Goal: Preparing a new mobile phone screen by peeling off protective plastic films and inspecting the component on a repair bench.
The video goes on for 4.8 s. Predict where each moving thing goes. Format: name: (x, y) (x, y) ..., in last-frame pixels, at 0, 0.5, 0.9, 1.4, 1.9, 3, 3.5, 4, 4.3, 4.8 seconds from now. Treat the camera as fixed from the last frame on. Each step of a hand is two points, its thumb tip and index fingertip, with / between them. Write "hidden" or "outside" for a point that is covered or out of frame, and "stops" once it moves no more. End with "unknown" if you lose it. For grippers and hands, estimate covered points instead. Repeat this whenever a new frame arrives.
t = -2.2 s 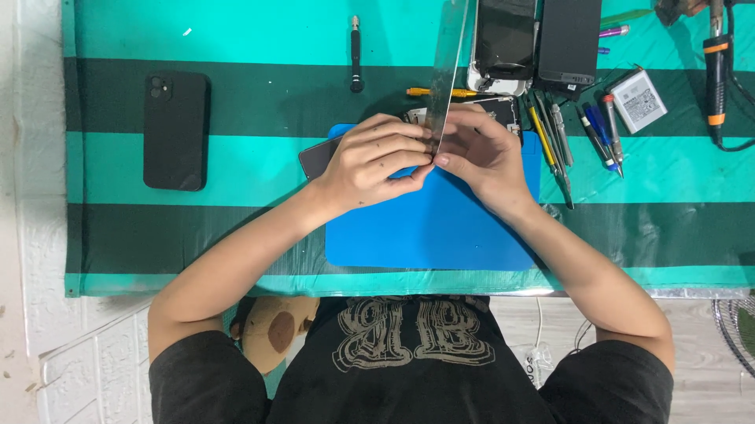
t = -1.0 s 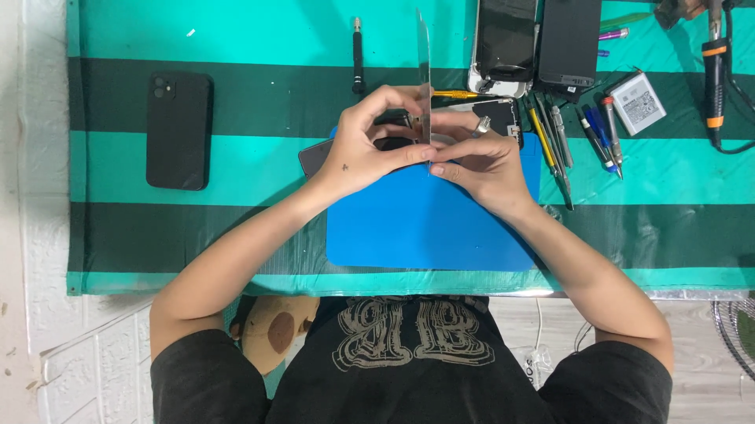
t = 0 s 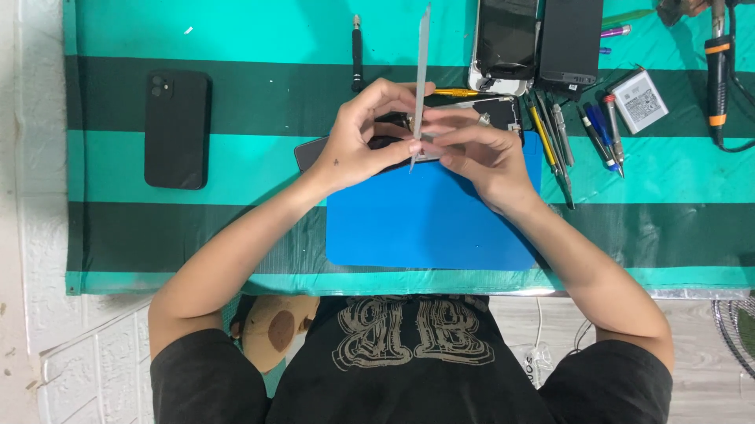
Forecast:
white and silver screen backlight sheet: (421, 87) (417, 82) (415, 83) (425, 78) (441, 75) (457, 90) (456, 88) (464, 93) (462, 101) (411, 97)
left hand: (427, 141)/(422, 104) (415, 136)/(415, 98) (391, 120)/(399, 87) (400, 105)/(398, 73) (406, 107)/(404, 66) (416, 117)/(415, 90) (422, 130)/(415, 85) (412, 118)/(426, 89) (439, 163)/(429, 86) (424, 149)/(410, 81)
right hand: (436, 159)/(433, 141) (447, 157)/(441, 139) (449, 150)/(440, 137) (430, 151)/(437, 116) (428, 150)/(438, 123) (438, 126)/(440, 137) (440, 125)/(439, 137) (468, 114)/(470, 99) (471, 132)/(493, 103) (415, 165)/(418, 154)

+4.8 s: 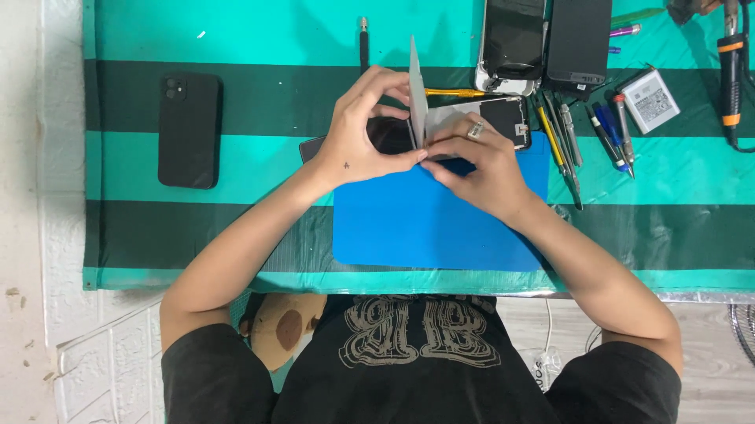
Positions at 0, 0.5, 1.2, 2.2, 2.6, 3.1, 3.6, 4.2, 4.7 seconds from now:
white and silver screen backlight sheet: (416, 97) (379, 114) (369, 111) (370, 114) (373, 105) (368, 104) (371, 99) (374, 102) (382, 109)
left hand: (429, 149)/(415, 81) (411, 156)/(391, 101) (403, 150)/(383, 97) (401, 154)/(386, 98) (404, 150)/(399, 56) (392, 148)/(386, 85) (392, 143)/(411, 83) (389, 141)/(398, 57) (401, 156)/(411, 68)
right hand: (420, 165)/(423, 154) (419, 159)/(420, 151) (418, 156)/(420, 152) (426, 152)/(420, 150) (417, 159)/(423, 150) (419, 158)/(423, 153) (419, 158)/(423, 154) (415, 165)/(433, 122) (408, 165)/(421, 124)

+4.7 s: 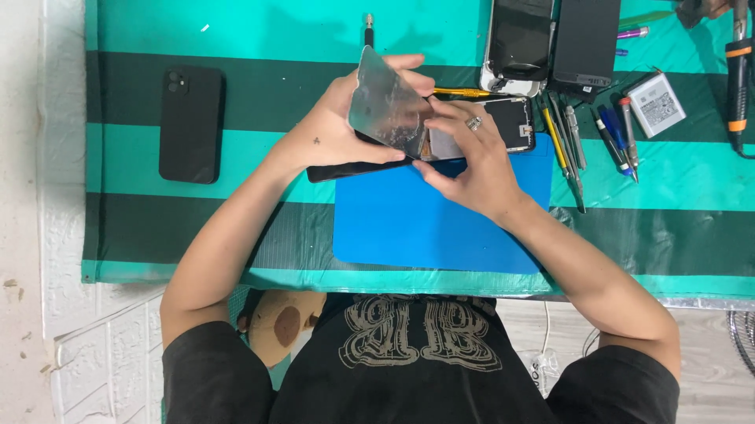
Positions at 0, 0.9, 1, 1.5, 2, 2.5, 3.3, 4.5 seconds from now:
white and silver screen backlight sheet: (388, 107) (441, 130) (440, 131) stops
left hand: (406, 155)/(420, 66) (467, 179)/(477, 133) (466, 179)/(476, 134) (473, 182)/(480, 140) (476, 178)/(478, 139) (472, 176)/(475, 132) (456, 170)/(455, 145) (457, 184)/(439, 156)
right hand: (413, 164)/(427, 123) (466, 177)/(467, 170) (464, 178)/(468, 174) (468, 176)/(469, 175) (473, 177)/(477, 175) (473, 178)/(471, 172) (454, 191)/(458, 175) (453, 186)/(458, 171)

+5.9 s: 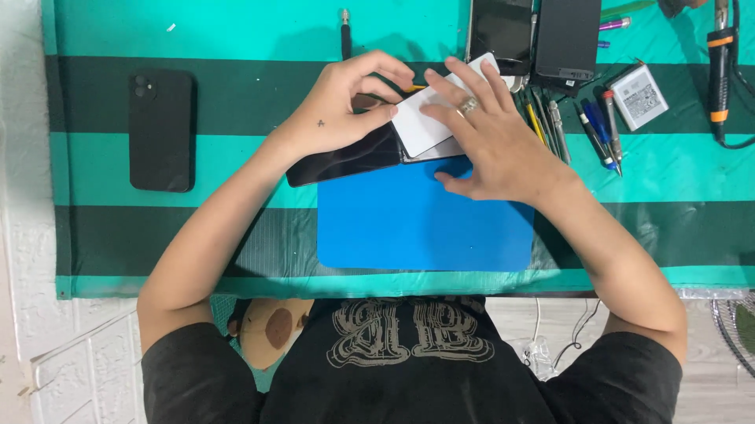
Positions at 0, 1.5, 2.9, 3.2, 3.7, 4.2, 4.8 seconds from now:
white and silver screen backlight sheet: (444, 108) (447, 134) (423, 73) (442, 42) (438, 52) (444, 58) (445, 58)
glossy black display panel: (344, 153) (357, 204) (386, 215) (424, 208) (434, 220) stops
opened phone chassis: (454, 137) (444, 151) (411, 84) (439, 58) (445, 83) stops
left hand: (400, 108)/(411, 81) (400, 88)/(448, 132) (373, 107)/(454, 127) (380, 102)/(441, 78) (379, 157)/(423, 85) (379, 165)/(419, 120) (383, 170)/(428, 115)
right hand: (432, 175)/(423, 114) (456, 179)/(402, 126) (470, 141)/(459, 135) (473, 178)/(485, 166) (484, 192)/(500, 181) (489, 189)/(500, 185) (488, 194)/(492, 186)

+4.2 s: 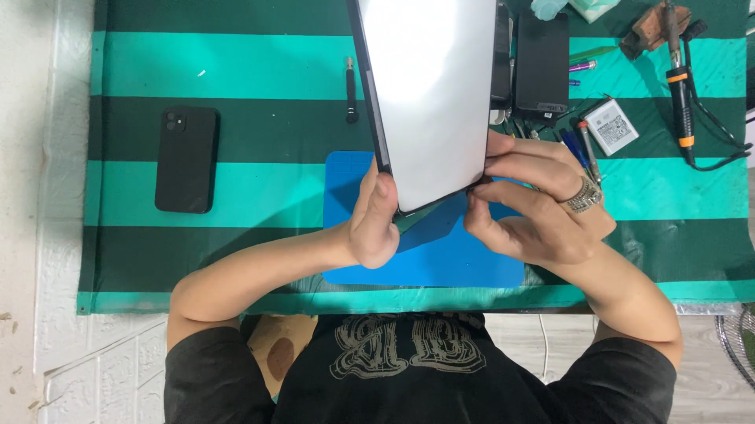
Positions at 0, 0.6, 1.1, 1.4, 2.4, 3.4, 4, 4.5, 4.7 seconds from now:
white and silver screen backlight sheet: (432, 88) (433, 88) (433, 84) (427, 83) (416, 79) (416, 79) (406, 87) (387, 117) (395, 143)
glossy black display panel: (429, 221) (429, 224) (427, 229) (425, 226) (430, 212) (434, 216) (437, 216) (452, 196) (466, 200)
opened phone chassis: (426, 95) (428, 95) (427, 93) (422, 91) (408, 87) (407, 89) (399, 95) (384, 122) (393, 147)
left hand: (381, 179)/(415, 141) (384, 180)/(422, 136) (383, 163)/(435, 139) (379, 166)/(427, 143) (396, 158)/(410, 114) (403, 170)/(416, 121) (405, 167)/(418, 120) (407, 184)/(396, 131) (412, 203)/(393, 147)
right hand: (472, 189)/(481, 186) (473, 197)/(476, 190) (459, 213)/(474, 184) (462, 216)/(468, 188) (470, 162)/(480, 166) (472, 169)/(483, 172) (443, 204)/(478, 163) (421, 213)/(457, 141) (423, 210)/(459, 149)

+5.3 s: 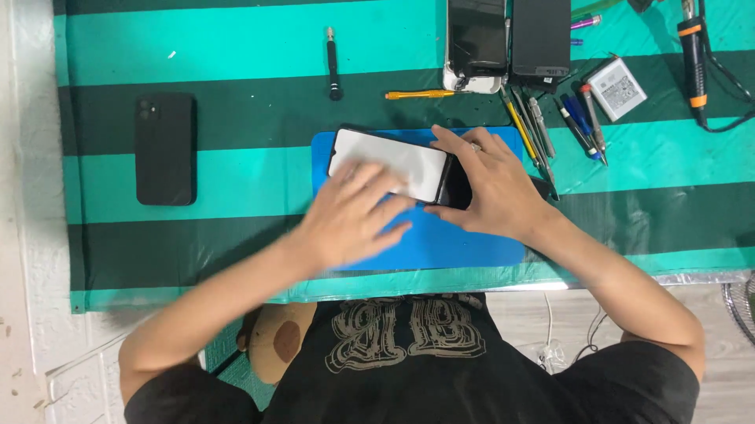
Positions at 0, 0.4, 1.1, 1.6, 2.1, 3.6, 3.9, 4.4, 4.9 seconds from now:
left hand: (413, 223)/(409, 203) (423, 206)/(431, 157) (419, 210)/(441, 157) (420, 210)/(439, 152) (422, 210)/(438, 151) (414, 209)/(456, 150) (417, 219)/(462, 147) (419, 211)/(465, 144) (416, 209)/(449, 151)
right hand: (435, 204)/(431, 130) (457, 169)/(457, 162) (459, 158)/(456, 158) (458, 163)/(444, 162) (456, 166)/(446, 166) (452, 164)/(441, 164) stops

